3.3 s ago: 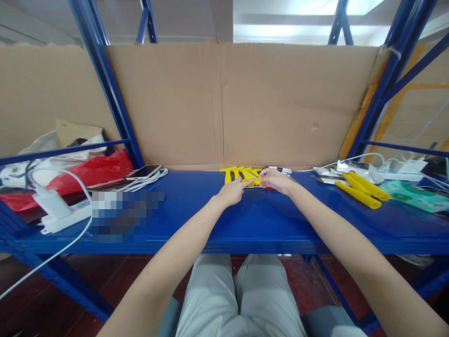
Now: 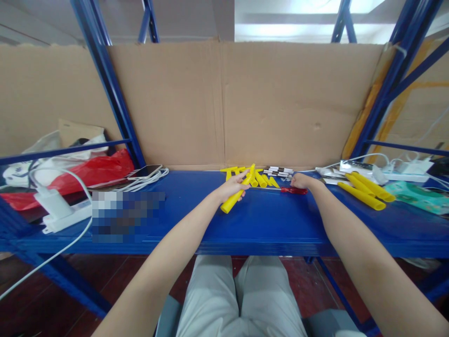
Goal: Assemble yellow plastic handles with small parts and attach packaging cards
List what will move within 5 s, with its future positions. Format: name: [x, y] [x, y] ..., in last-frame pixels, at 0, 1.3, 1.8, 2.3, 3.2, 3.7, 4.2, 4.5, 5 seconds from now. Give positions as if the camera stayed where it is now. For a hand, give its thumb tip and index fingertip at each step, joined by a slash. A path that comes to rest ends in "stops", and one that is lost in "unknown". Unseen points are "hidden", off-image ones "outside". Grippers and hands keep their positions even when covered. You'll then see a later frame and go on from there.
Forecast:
red-handled screwdriver: [288, 191] [288, 191] [288, 191] [288, 191] [288, 192] [296, 176] stops
left hand: [249, 188]/[250, 168] [254, 188]/[253, 171] [254, 187]/[255, 171] [254, 184]/[254, 168] [245, 178]/[243, 163] [246, 180]/[240, 165] [248, 185]/[243, 168] stops
right hand: [290, 185]/[290, 189] [258, 171]/[261, 176] [256, 171]/[261, 170] [256, 167]/[258, 169] [283, 197]/[286, 192] [291, 182]/[296, 178] stops

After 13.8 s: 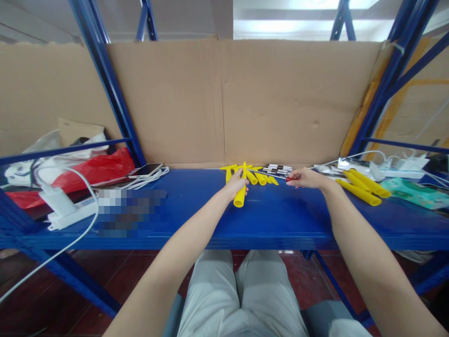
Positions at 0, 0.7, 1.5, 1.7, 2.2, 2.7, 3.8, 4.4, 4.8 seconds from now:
left hand: [248, 182]/[241, 167] [248, 182]/[241, 167] [249, 181]/[242, 166] [249, 179]/[243, 165] [247, 177]/[244, 166] [250, 182]/[240, 169] [249, 186]/[240, 176] [249, 185]/[242, 177] unknown
right hand: [284, 185]/[290, 183] [284, 185]/[290, 182] [283, 186]/[287, 184] [283, 185]/[288, 184] [285, 186]/[290, 185] [285, 193]/[290, 191] [290, 168]/[291, 169] [279, 166]/[287, 166] [281, 164]/[287, 164]

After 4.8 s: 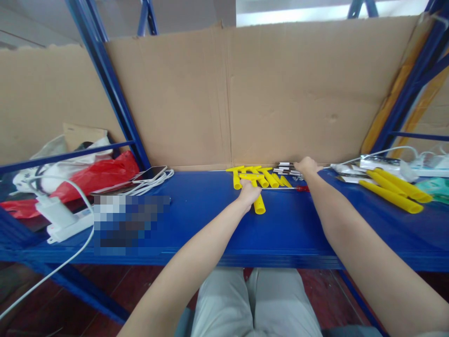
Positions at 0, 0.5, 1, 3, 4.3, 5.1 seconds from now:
yellow plastic scraper handle: [255, 194] [254, 192] [247, 184] [274, 194] [275, 194] [296, 183]
black and white packaging card: [288, 165] [296, 147] [284, 144] [255, 163] [252, 173] [270, 158]
right hand: [293, 164]/[300, 163] [305, 150]/[307, 150] [292, 155]/[294, 152] [268, 167]/[271, 165] [260, 177]/[264, 173] [278, 174]/[267, 170]

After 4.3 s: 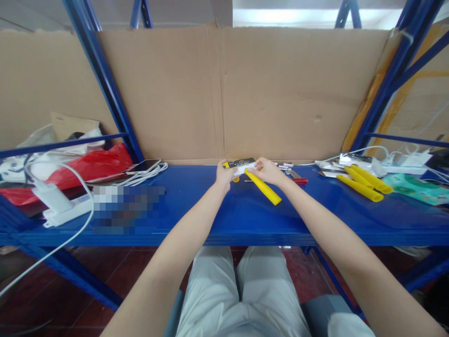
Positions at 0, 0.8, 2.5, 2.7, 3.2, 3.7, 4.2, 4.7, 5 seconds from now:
yellow plastic scraper handle: [260, 184] [279, 175] hidden [356, 179] stops
black and white packaging card: [241, 166] [258, 152] hidden [332, 170] stops
yellow plastic scraper handle: [236, 178] [236, 178] [236, 178] [236, 178] [236, 178] [236, 178] [236, 178] [238, 169] [238, 165]
left hand: [239, 169]/[228, 158] [240, 160]/[228, 159] [240, 172]/[234, 164] [239, 171]/[239, 165] [229, 169]/[232, 165] [236, 177]/[233, 174] [241, 177]/[233, 177] [241, 175]/[236, 174] [238, 170]/[235, 169]
right hand: [249, 170]/[253, 167] [266, 168]/[256, 164] unknown

